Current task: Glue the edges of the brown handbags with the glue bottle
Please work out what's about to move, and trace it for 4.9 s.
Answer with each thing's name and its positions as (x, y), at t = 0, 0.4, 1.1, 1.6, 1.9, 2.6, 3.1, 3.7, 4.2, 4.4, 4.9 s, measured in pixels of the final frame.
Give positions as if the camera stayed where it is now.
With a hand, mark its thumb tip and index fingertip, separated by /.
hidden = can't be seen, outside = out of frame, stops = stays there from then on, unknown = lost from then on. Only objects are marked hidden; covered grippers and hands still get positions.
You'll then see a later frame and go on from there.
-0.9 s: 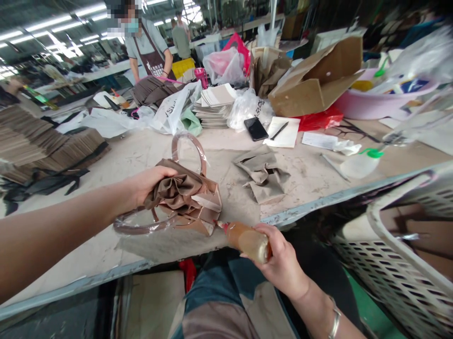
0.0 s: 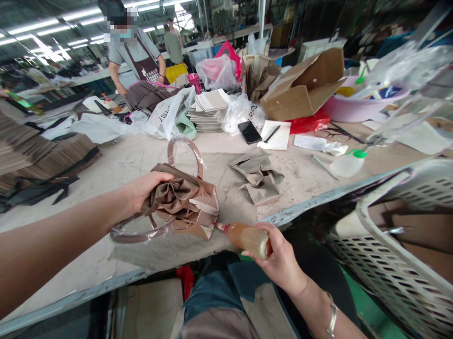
amber glue bottle with red nozzle: (248, 239) (247, 240) (247, 236) (252, 226) (250, 228) (247, 231) (251, 224) (260, 218) (251, 227) (256, 219) (265, 209)
right hand: (245, 252)/(256, 229) (245, 251)/(257, 228) (244, 252)/(256, 227) (249, 240)/(260, 218) (248, 241)/(258, 220) (246, 243)/(257, 221) (256, 234)/(260, 220) (261, 228)/(273, 212) (246, 244)/(262, 219) (251, 235)/(267, 213) (258, 225)/(280, 205)

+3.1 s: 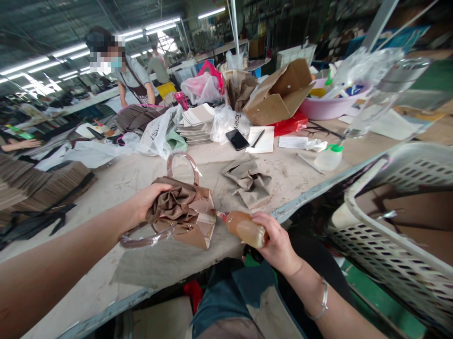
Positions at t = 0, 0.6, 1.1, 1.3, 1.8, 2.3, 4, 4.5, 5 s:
amber glue bottle with red nozzle: (244, 228) (250, 221) (243, 230) (247, 223) (253, 212) (253, 217) (247, 220) (249, 214) (247, 221)
right hand: (250, 237)/(252, 222) (253, 230)/(261, 214) (241, 248)/(252, 221) (244, 238)/(256, 215) (248, 228)/(266, 206) (249, 232)/(264, 210) (243, 231)/(256, 213) (247, 225)/(260, 206) (243, 229)/(255, 217)

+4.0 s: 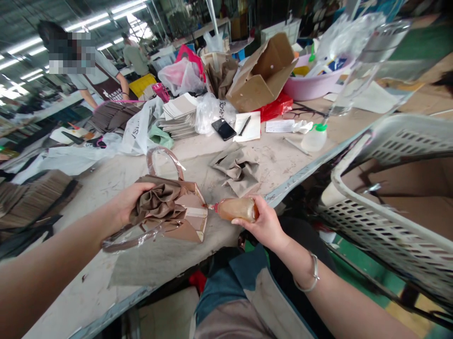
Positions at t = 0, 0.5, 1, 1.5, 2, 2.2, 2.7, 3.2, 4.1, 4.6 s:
brown leather handbag: (171, 209) (172, 209) (172, 210) (171, 211) (172, 211) (172, 211) (171, 212) (167, 222) (160, 239) (168, 235)
amber glue bottle with red nozzle: (236, 209) (237, 203) (235, 211) (235, 215) (232, 223) (235, 217) (237, 212) (273, 196) (231, 222) (273, 156)
right hand: (233, 220)/(244, 201) (235, 214)/(248, 194) (233, 218)/(244, 205) (234, 220)/(244, 211) (231, 228)/(243, 218) (233, 224)/(246, 213) (241, 217)/(251, 206) (287, 192)/(267, 188) (252, 217)/(246, 207) (272, 169)/(275, 160)

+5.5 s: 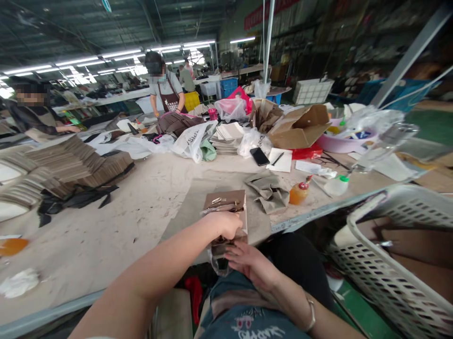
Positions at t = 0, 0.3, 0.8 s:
left hand: (233, 238)/(238, 235) (240, 252)/(257, 225) (239, 282)/(244, 274)
right hand: (239, 256)/(235, 244) (244, 230)/(232, 230) (239, 226)/(235, 230)

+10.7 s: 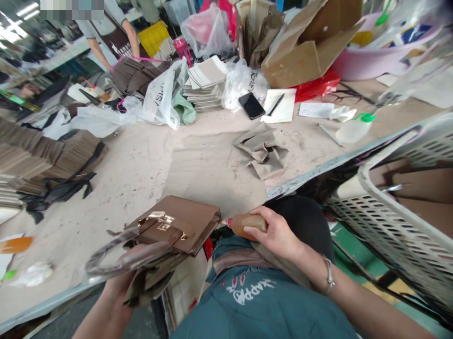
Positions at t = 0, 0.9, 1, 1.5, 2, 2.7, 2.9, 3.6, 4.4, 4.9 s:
brown leather handbag: (173, 235) (185, 207) (186, 208) (188, 204) (188, 201) (189, 198) (190, 197) (194, 194) (197, 191) (200, 192)
amber glue bottle with red nozzle: (247, 224) (246, 228) (246, 228) (247, 231) (247, 225) (249, 226) (252, 219) (250, 219) (261, 210) (267, 206)
left hand: (156, 242)/(160, 247) (179, 202)/(185, 201) (180, 202)/(187, 201) (180, 200)/(188, 199) (183, 195)/(191, 193) (184, 192)/(192, 191) (185, 191)/(194, 189) (190, 184)/(196, 183) (193, 180)/(200, 179) (193, 180)/(200, 180)
right hand: (248, 227)/(251, 216) (247, 236)/(249, 220) (247, 236)/(248, 221) (252, 243)/(249, 227) (251, 237)/(251, 222) (252, 236)/(252, 220) (254, 230)/(256, 214) (254, 230)/(255, 214) (265, 223)/(268, 207) (267, 221)/(275, 202)

